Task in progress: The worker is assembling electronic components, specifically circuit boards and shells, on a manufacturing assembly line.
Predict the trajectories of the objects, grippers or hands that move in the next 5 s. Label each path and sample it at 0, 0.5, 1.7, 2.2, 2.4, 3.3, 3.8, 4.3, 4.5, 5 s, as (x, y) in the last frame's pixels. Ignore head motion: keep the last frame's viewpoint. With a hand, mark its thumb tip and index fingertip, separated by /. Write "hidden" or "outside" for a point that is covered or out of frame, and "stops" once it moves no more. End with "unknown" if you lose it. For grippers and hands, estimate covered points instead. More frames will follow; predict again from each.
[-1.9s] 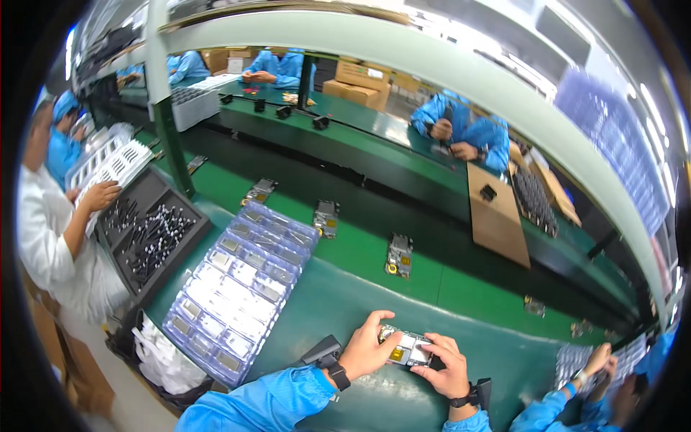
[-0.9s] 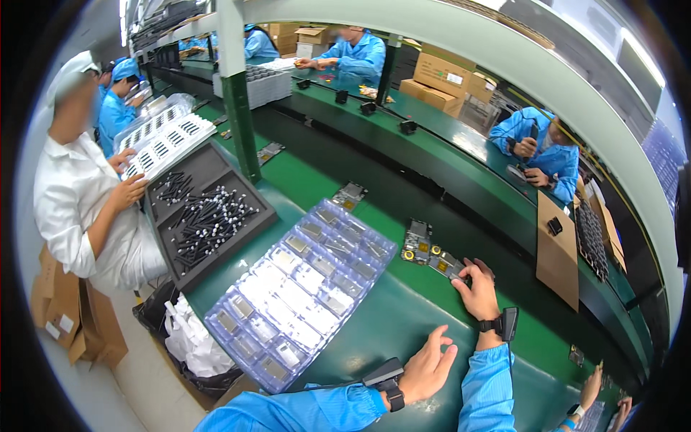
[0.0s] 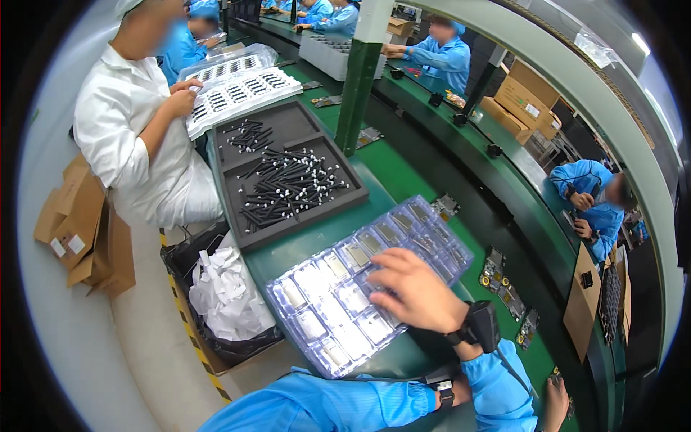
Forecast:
circuit board with yellow ring: (493, 269) (493, 269) (493, 269) (514, 290) (517, 306) (540, 391) (532, 403) (526, 406) stops
small metal shield cover: hidden hidden (490, 398) (487, 394) (487, 393) (512, 397) (488, 417) stops
left hand: (472, 375)/(475, 365) (474, 382)/(477, 370) (489, 322)/(486, 300) (486, 296)/(486, 277) (491, 294)/(494, 280) (491, 373)/(497, 362) (476, 407)/(493, 387) (474, 410)/(485, 394) stops
right hand: (381, 299)/(378, 279) (346, 359)/(331, 336) (480, 408)/(490, 396) (489, 400)/(491, 394) (488, 400)/(489, 393) (510, 407)/(517, 399) (478, 427)/(490, 422) stops

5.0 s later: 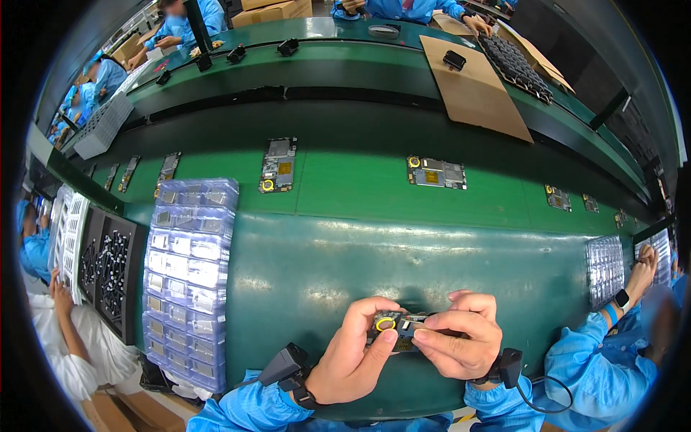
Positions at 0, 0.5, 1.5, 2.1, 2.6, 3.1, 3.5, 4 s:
left hand: (393, 335)/(392, 306) (391, 330)/(384, 310) (390, 326)/(380, 306) (386, 321)/(378, 298) (392, 332)/(386, 314) (393, 337)/(390, 326) (394, 337)/(391, 309) (390, 334)/(389, 309)
right hand: (419, 343)/(415, 337) (412, 344)/(408, 337) (418, 328)/(418, 311) (410, 331)/(411, 309) (412, 335)/(414, 325) (411, 338)/(412, 326) (419, 333)/(418, 322) (415, 339)/(419, 328)

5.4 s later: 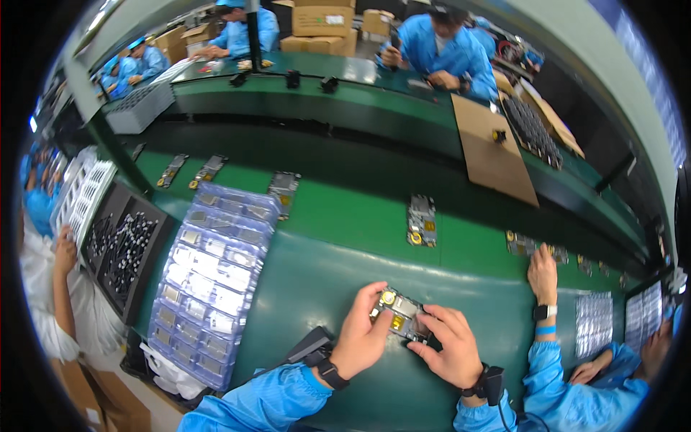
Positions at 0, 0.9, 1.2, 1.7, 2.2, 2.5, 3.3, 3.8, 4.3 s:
circuit board with yellow ring: (404, 316) (409, 232) (410, 206) stops
small metal shield cover: (405, 307) (410, 226) (410, 202) stops
small metal shield cover: hidden hidden hidden hidden hidden hidden (375, 235) (403, 306) (401, 308)
left hand: (389, 313)/(385, 284) (388, 265)/(362, 244) (399, 272)/(376, 250) (401, 276)/(383, 255) (397, 278)/(383, 258) (383, 276)/(373, 259) (366, 256)/(362, 241) (399, 296)/(399, 294) (351, 224)/(329, 210)
right hand: (414, 346)/(422, 317) (243, 224)/(237, 203) (201, 265)/(191, 249) (226, 209)/(224, 198) (228, 196)/(231, 190) (228, 203)/(232, 196) (383, 240)/(380, 231) (411, 316)/(415, 306) (412, 320)/(412, 311)

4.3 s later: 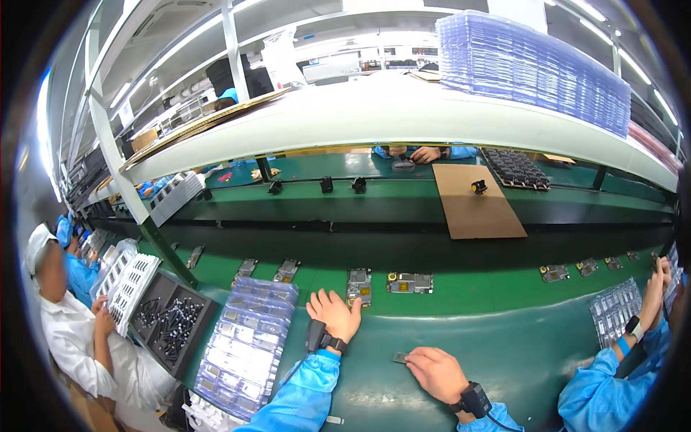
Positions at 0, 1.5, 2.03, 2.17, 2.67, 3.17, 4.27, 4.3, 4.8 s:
circuit board with yellow ring: (360, 286) (395, 374) (387, 379) (387, 380) stops
small metal shield cover: (399, 357) (397, 371) (395, 373) (396, 374) (397, 377) (396, 378) (388, 376) stops
left hand: (356, 300)/(338, 292) (374, 361)/(387, 354) (347, 351)/(390, 360) (348, 352)/(391, 361) (352, 357)/(392, 364) (358, 366)/(388, 367) (378, 381)/(380, 372) (378, 381)/(380, 372) (382, 383)/(384, 376)
right hand: (412, 367)/(409, 359) (411, 381)/(405, 373) (406, 389)/(400, 379) (405, 391)/(399, 381) (404, 393)/(399, 382) (405, 393)/(398, 383) (398, 393)/(393, 383) (397, 394)/(393, 382) (399, 389)/(401, 379)

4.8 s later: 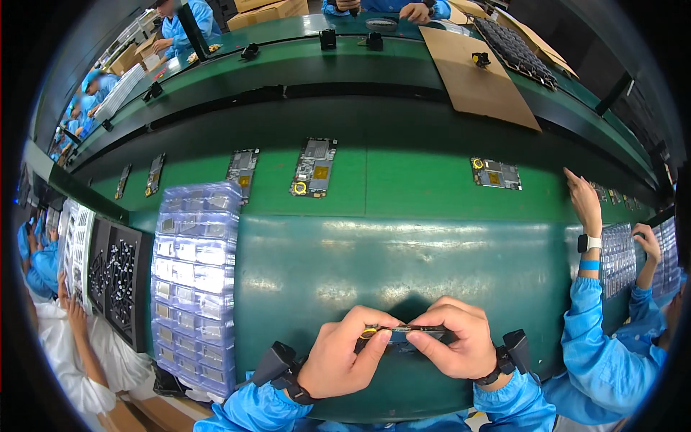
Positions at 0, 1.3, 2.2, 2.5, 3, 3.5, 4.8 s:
circuit board with yellow ring: (402, 333) (392, 331) (397, 270) (416, 243) (349, 147) (378, 161) (378, 161)
circuit board with yellow ring: (242, 174) (242, 174) (270, 179) (276, 193) (326, 290) hidden (367, 339)
small metal shield cover: (399, 328) (389, 321) (395, 261) (414, 233) (346, 139) (375, 153) (375, 153)
left hand: (388, 332)/(390, 320) (378, 316)/(384, 305) (297, 192)/(270, 172) (301, 206)/(282, 184) (345, 235)/(346, 220) (353, 226)/(348, 203) (392, 285)/(394, 286)
right hand: (412, 337)/(414, 323) (404, 329)/(405, 319) (411, 311)/(408, 269) (424, 288)/(432, 254) (348, 170)/(346, 139) (187, 222)/(184, 215) (418, 297)/(421, 283)

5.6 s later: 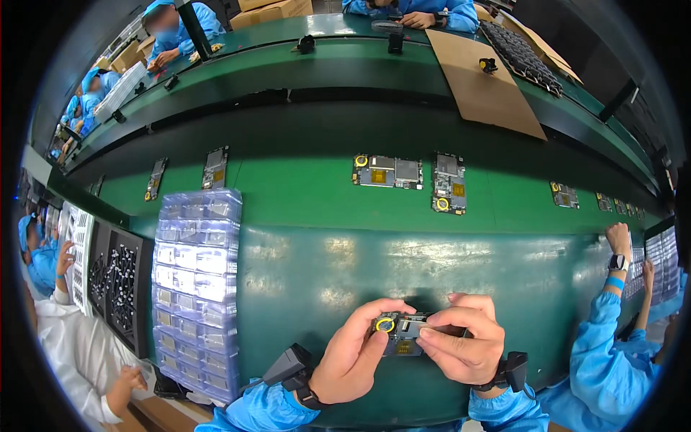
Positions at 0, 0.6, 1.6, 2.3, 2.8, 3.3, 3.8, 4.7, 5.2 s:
circuit board with yellow ring: (406, 333) (408, 335) (406, 339) (403, 343) (397, 343) (405, 340) (401, 345) stops
small metal shield cover: (417, 321) (419, 327) (416, 331) (412, 332) (407, 330) (406, 329) (399, 336) (405, 340) (405, 346)
left hand: (382, 334)/(399, 301) (385, 338)/(400, 309) (393, 339)/(400, 313) (392, 343)/(394, 317) (386, 339)/(388, 315) (385, 335)/(391, 315) (384, 336)/(386, 320) (393, 341)/(396, 330) (396, 347)/(399, 335)
right hand: (422, 344)/(419, 336) (423, 345)/(419, 339) (420, 350)/(417, 343) (417, 353)/(414, 347) (414, 352)/(409, 343) (414, 342)/(417, 323) (409, 349)/(411, 334) (405, 350)/(408, 339) (405, 353)/(410, 344)

